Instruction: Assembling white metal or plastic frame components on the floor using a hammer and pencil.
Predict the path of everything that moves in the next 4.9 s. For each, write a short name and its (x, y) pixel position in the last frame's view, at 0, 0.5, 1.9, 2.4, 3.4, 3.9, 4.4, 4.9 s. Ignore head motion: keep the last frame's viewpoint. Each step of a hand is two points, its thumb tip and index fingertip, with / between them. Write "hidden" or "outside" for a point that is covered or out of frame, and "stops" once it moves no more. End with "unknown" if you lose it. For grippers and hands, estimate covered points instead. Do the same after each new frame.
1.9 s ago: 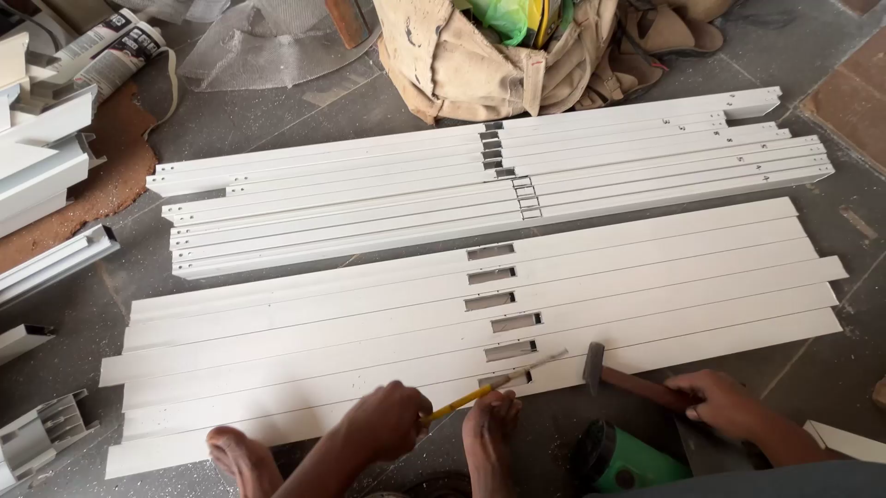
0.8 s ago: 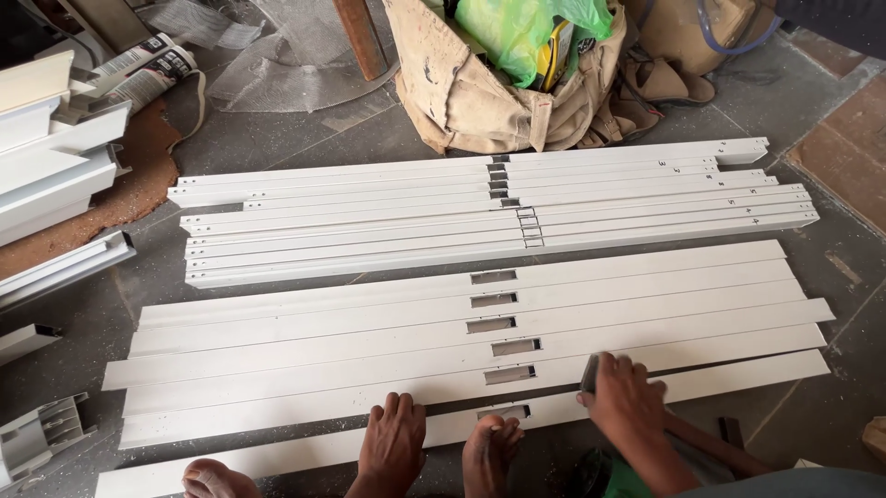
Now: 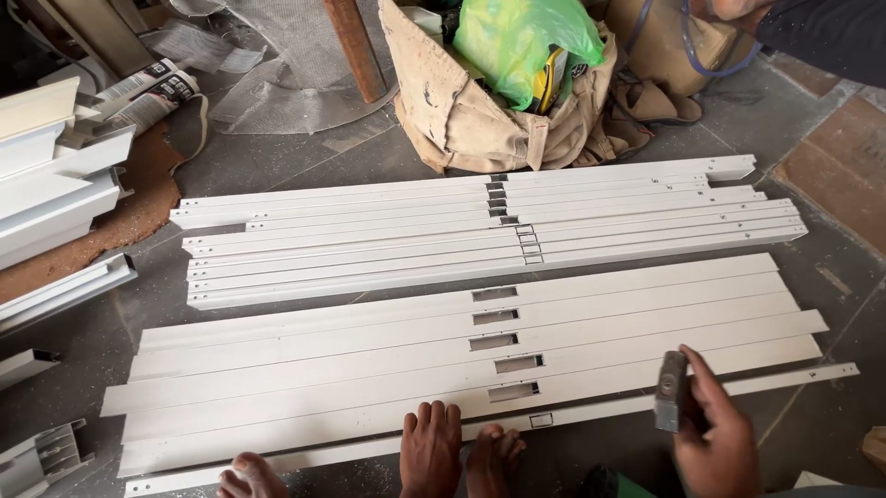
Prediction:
hammer with wooden handle: (678, 404) (690, 425) (661, 428) (660, 425) (652, 430) (644, 433) stops
white slotted frame bar: (491, 394) (498, 398) (516, 405) stops
white slotted frame bar: (496, 367) (496, 367) (506, 364) (512, 378) (509, 394) stops
white slotted frame bar: (482, 343) (482, 343) (482, 343) (482, 343) (482, 343) (480, 343) (483, 368) (502, 382)
left hand: (444, 436)/(444, 423) (493, 418)/(504, 401) (491, 387)/(503, 371) (501, 396)/(501, 384) (462, 398)/(465, 388) (437, 367)/(446, 340) (438, 373)/(447, 357) (425, 442)/(456, 375)
right hand: (671, 412)/(684, 348) (673, 427)/(696, 370) (658, 434)/(663, 372) (658, 431)/(661, 370) (652, 436)/(652, 377) (650, 444)/(644, 380) (645, 440)/(645, 382) (641, 436)/(644, 381)

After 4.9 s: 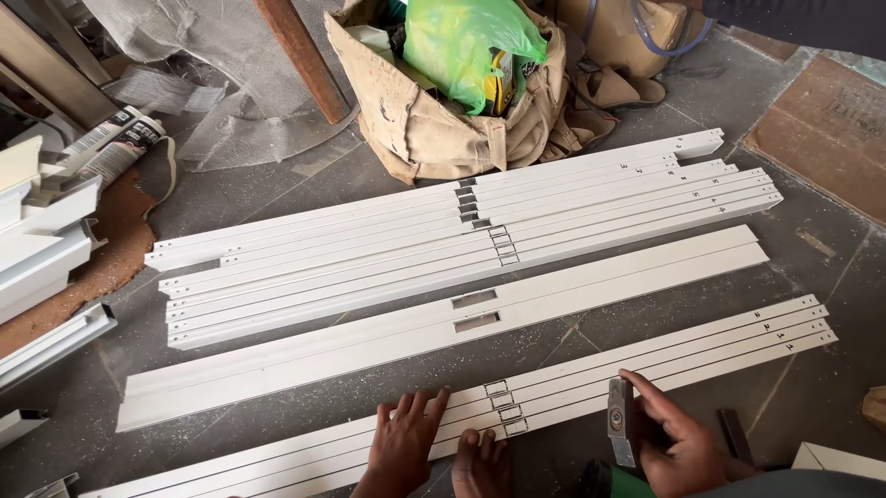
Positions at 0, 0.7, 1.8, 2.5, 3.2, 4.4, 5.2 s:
hammer with wooden handle: (630, 427) (603, 437) (613, 443) (608, 448) (608, 452) hidden (712, 467)
white slotted frame bar: (465, 325) (466, 329) (471, 347) (492, 350) stops
white slotted frame bar: (462, 302) (462, 302) (462, 302) (462, 298) (485, 361) (483, 315) (483, 315)
left hand: (418, 462)/(441, 390) (415, 368)/(413, 348) (433, 374)/(438, 346) (401, 326)/(401, 302) (425, 400)/(411, 372) (466, 462)/(454, 421) (261, 368)/(254, 377)
right hand: (627, 431)/(624, 373) (608, 451)/(598, 383) (614, 456)/(609, 390) (609, 461)/(609, 401) (605, 461)/(605, 398) unknown

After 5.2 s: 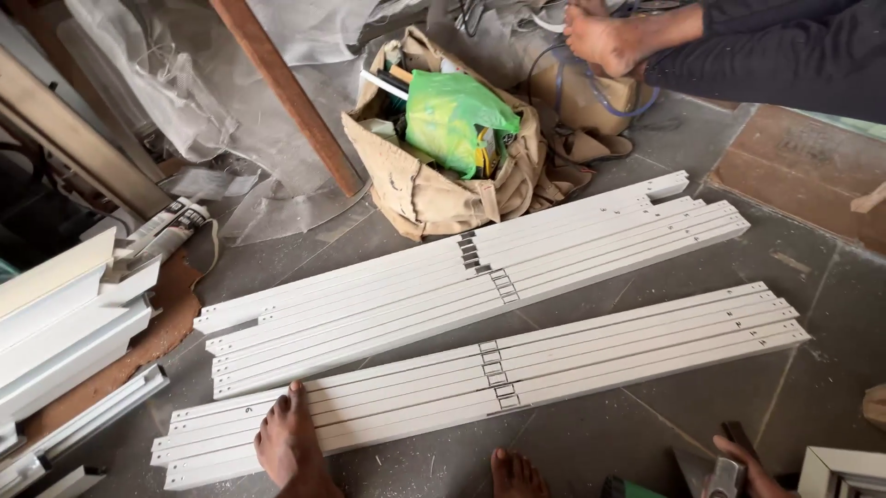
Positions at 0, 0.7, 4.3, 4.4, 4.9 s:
hammer with wooden handle: (725, 479) hidden hidden (620, 478) (626, 480)
white slotted frame bar: (505, 403) (505, 403) (522, 417) (521, 413) (515, 404)
left hand: (304, 390)/(297, 401) (310, 415)/(302, 372) (489, 437)/(487, 427) (493, 430)/(489, 420) (482, 430)/(481, 420)

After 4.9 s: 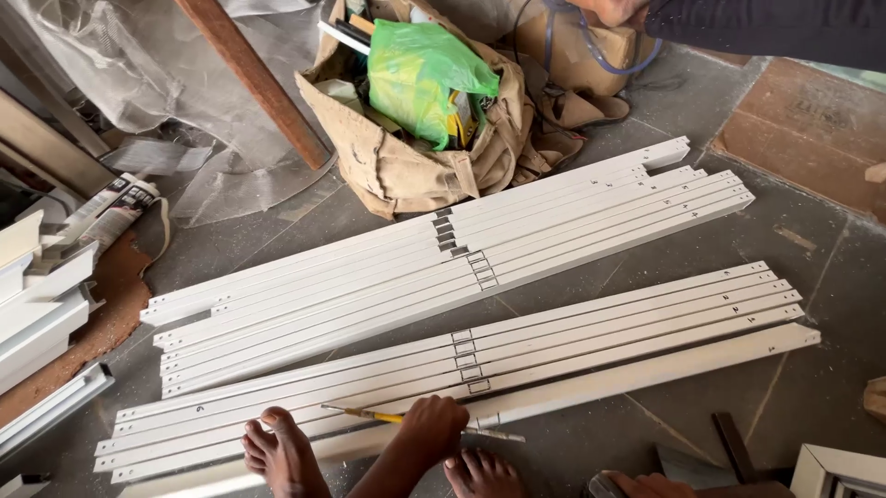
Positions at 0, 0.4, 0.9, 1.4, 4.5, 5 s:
thin yellow-handled chisel tool: (419, 422) (413, 430) (422, 419) (391, 391) (459, 260) (465, 262)
left hand: (452, 443)/(451, 431) (462, 450)/(452, 419) (453, 432)/(448, 427) (451, 419)/(441, 340) (475, 246)/(456, 292) (480, 248)/(462, 293)
right hand: (616, 492)/(611, 468) (611, 489)/(604, 466) (455, 482)/(451, 454) (450, 478)/(453, 452) unknown

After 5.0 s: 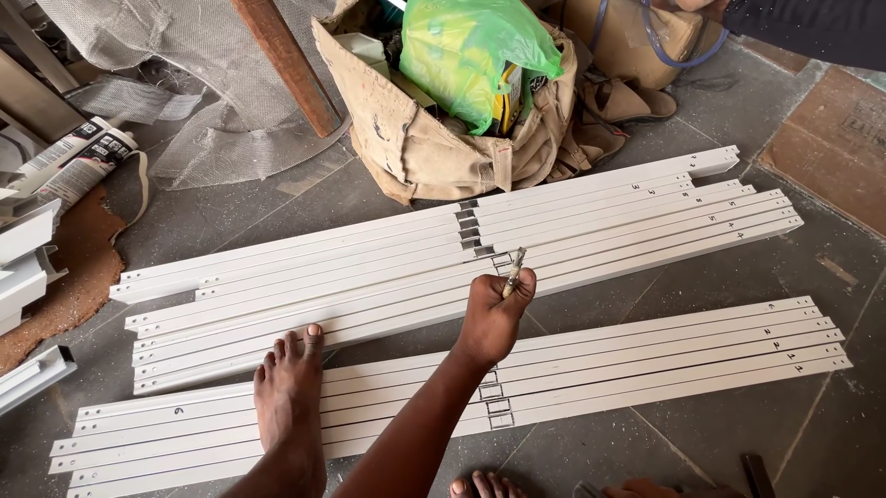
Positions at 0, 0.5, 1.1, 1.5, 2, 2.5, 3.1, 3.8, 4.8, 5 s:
hammer with wooden handle: hidden (615, 479) (710, 342) (754, 250) (752, 324) (643, 302) (627, 334) (693, 358) (728, 323) (586, 323)
thin yellow-handled chisel tool: (511, 282) (533, 302) (523, 305) (526, 307) (504, 295) (497, 310) (504, 323) (509, 309) (514, 319) (501, 321)
left hand: (532, 269)/(503, 317) (552, 285)/(517, 333) (547, 289)/(513, 337) (550, 294)/(520, 342) (527, 284)/(496, 328) (529, 290)/(503, 331) (533, 293)/(504, 335) (533, 293)/(498, 345) (539, 305)/(503, 356) (529, 314)/(495, 361)

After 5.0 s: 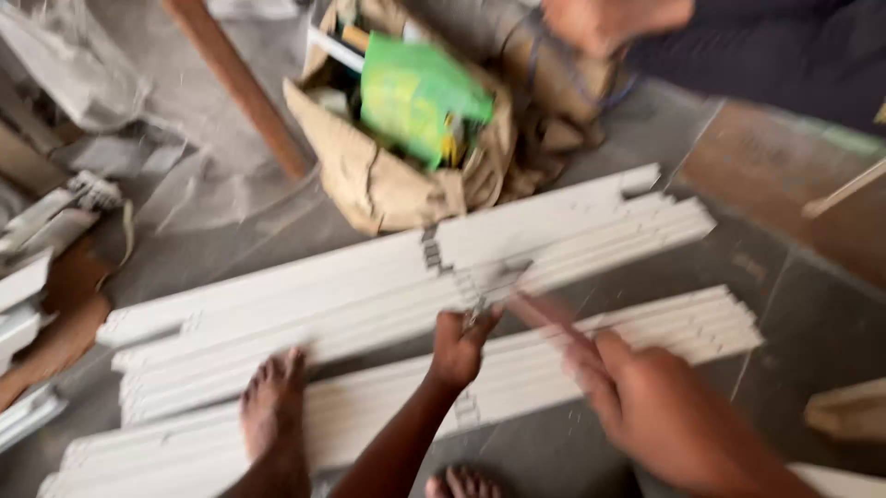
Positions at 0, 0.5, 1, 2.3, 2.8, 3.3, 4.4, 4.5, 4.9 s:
hammer with wooden handle: (543, 313) (686, 359) (666, 363) (633, 358) (630, 335) (766, 245) (658, 322) (693, 318) (643, 380)
thin yellow-handled chisel tool: (473, 315) (473, 305) (476, 310) (497, 326) (471, 324) (491, 323) (490, 338) (484, 332) (472, 325)
left hand: (496, 308)/(470, 350) (501, 293)/(471, 336) (504, 298)/(474, 343) (519, 308)/(494, 353) (506, 308)/(493, 348) (515, 310)/(484, 352) (518, 324)/(490, 359) (512, 322)/(480, 358) (504, 316)/(473, 359)
right hand: (696, 391)/(715, 387) (712, 415)/(720, 410) (696, 427)/(709, 423) (675, 430)/(689, 422) (664, 397)/(689, 394) (659, 349)/(671, 347) (698, 403)/(715, 397) (718, 401)/(732, 397) (687, 451)/(701, 440)

